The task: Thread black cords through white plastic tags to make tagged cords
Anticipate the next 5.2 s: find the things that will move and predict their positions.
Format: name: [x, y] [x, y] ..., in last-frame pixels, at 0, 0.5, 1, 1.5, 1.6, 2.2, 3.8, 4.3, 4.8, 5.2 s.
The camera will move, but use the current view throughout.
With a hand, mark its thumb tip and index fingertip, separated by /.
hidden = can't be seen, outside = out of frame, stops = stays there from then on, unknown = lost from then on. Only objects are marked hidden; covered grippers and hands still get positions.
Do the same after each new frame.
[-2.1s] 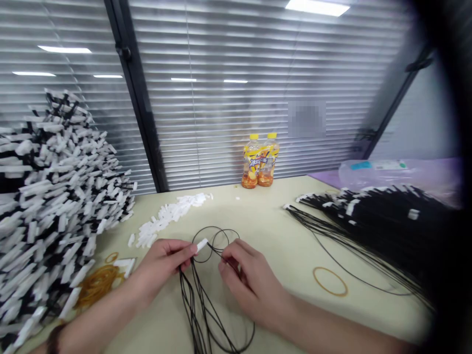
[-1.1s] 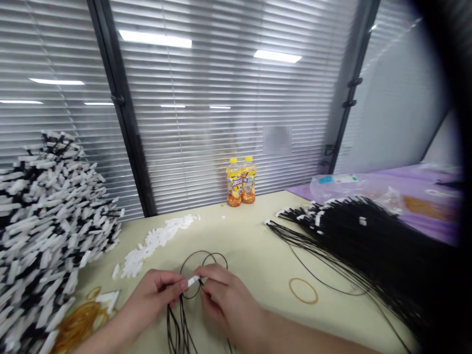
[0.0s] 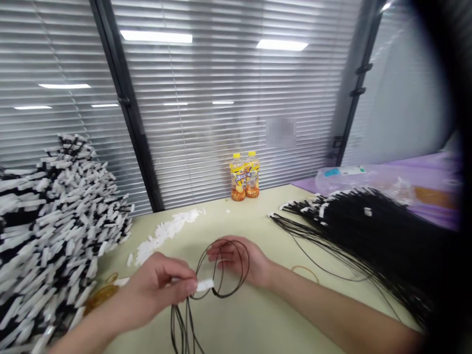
bunch of black cords with white tags: [202, 289] [198, 273] [198, 276] [198, 277] [198, 276] [193, 271] [195, 284] [193, 285] [193, 274] [193, 274]
left hand: [197, 286]/[195, 300] [197, 264]/[198, 278] [198, 265]/[201, 278] [200, 266]/[201, 277] [199, 266]/[200, 276] [194, 261]/[194, 271] [195, 276]/[190, 274] [196, 279]/[191, 280] [193, 265]/[192, 275] [192, 264]/[192, 274]
right hand: [230, 242]/[219, 246] [210, 280]/[212, 288] [203, 284]/[202, 294] [201, 300]/[204, 302] [201, 299]/[205, 302] [229, 240]/[220, 242] [227, 246]/[228, 248] [218, 246]/[219, 248] [219, 262]/[219, 260] [218, 270]/[213, 274]

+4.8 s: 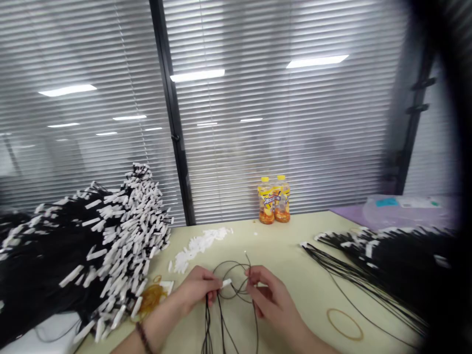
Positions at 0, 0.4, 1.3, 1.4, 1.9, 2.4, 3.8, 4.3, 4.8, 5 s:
bunch of black cords with white tags: [224, 288] [224, 288] [228, 287] [227, 287] [228, 286] [231, 289] [231, 291] [234, 301] [235, 304] [235, 306]
left hand: [224, 280]/[222, 290] [224, 279]/[223, 289] [227, 277]/[227, 286] [228, 278]/[227, 287] [228, 278]/[228, 286] [230, 281]/[231, 290] [231, 284]/[231, 291] [234, 294]/[233, 303] [236, 299]/[234, 308] [235, 299]/[233, 308]
right hand: [248, 282]/[249, 280] [247, 290]/[243, 292] [247, 292]/[248, 304] [248, 290]/[249, 303] [250, 287]/[251, 299] [250, 294]/[248, 302] [253, 297]/[251, 309] [252, 307]/[254, 311] [248, 311]/[242, 304] [249, 313]/[242, 307]

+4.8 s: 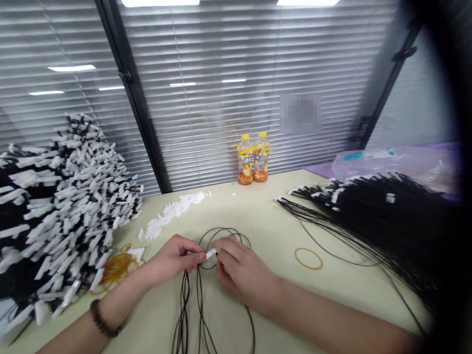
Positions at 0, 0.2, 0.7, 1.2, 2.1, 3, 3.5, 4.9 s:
bunch of black cords with white tags: [207, 261] [207, 262] [202, 251] [174, 249] [202, 254] [191, 247] [197, 248] [198, 246]
left hand: [207, 256]/[206, 264] [207, 256]/[206, 264] [199, 243]/[200, 248] [172, 238]/[175, 247] [203, 247]/[202, 255] [197, 238]/[196, 244] stops
right hand: [220, 265]/[214, 259] [221, 266]/[214, 262] [220, 262]/[220, 259] [223, 255]/[214, 260] [215, 267]/[221, 276] [277, 169]/[263, 168] [228, 223]/[227, 230] [223, 256]/[221, 270]

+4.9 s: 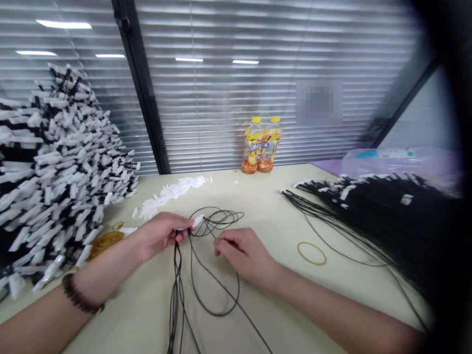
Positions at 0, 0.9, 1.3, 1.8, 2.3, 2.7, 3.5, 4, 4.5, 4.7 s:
bunch of black cords with white tags: [195, 230] [198, 227] [201, 233] [205, 240] [205, 241] [196, 221] [176, 206] [211, 260] [206, 240] [193, 224]
left hand: [195, 222]/[195, 229] [194, 221]/[195, 231] [198, 228]/[196, 238] [207, 235]/[201, 248] [207, 235]/[197, 249] [196, 215]/[194, 226] [172, 196]/[174, 199] [204, 257]/[198, 266] [207, 235]/[199, 249] [194, 217]/[193, 225]
right hand: [222, 243]/[219, 257] [222, 250]/[227, 258] [220, 247]/[222, 253] [221, 256]/[220, 253] [223, 251]/[213, 249] [230, 238]/[225, 241] [228, 235]/[222, 239] [248, 212]/[233, 213] [208, 274]/[213, 262] [212, 300]/[201, 276]

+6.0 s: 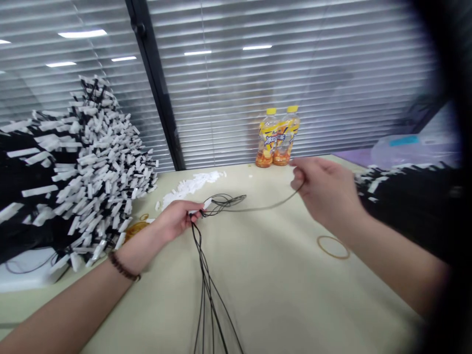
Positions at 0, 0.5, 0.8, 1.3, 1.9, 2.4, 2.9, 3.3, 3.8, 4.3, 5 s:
bunch of black cords with white tags: [205, 211] [214, 218] [216, 218] [218, 215] [218, 214] [219, 214] [219, 216] [219, 216] [220, 216] [226, 229] [227, 231]
left hand: [206, 207]/[207, 210] [214, 212]/[213, 218] [214, 212]/[215, 220] [216, 211]/[215, 225] [213, 213]/[213, 220] [217, 214]/[217, 222] [216, 215]/[217, 222] [216, 215]/[216, 226] [218, 217]/[218, 228] [225, 227]/[219, 241] [224, 229]/[220, 244]
right hand: [293, 164]/[290, 168] [243, 226]/[245, 235] [244, 226]/[246, 235] [247, 225]/[247, 234] [241, 227]/[240, 229] [244, 222]/[248, 234] [244, 224]/[249, 235] [243, 225]/[249, 236] [243, 226]/[248, 237] [242, 232]/[241, 236] [239, 233]/[232, 235]

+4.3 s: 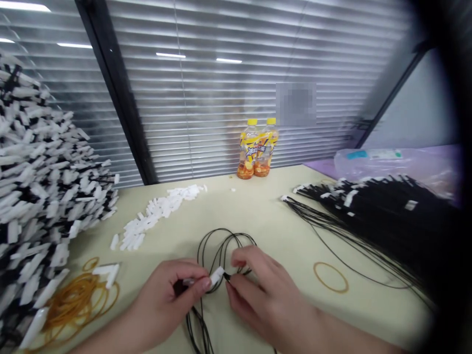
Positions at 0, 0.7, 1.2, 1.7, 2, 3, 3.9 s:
bunch of black cords with white tags: [215, 279] [217, 286] [218, 285] [217, 272] [195, 245] hidden [176, 248]
left hand: [214, 280]/[207, 300] [214, 283]/[209, 304] [216, 283]/[209, 300] [215, 276]/[212, 287] [192, 247]/[194, 248] unknown
right hand: [237, 283]/[236, 289] [234, 289]/[226, 294] [235, 288]/[229, 295] [234, 289]/[229, 286] [248, 283]/[243, 273] [270, 238]/[251, 247] [258, 277]/[248, 278]

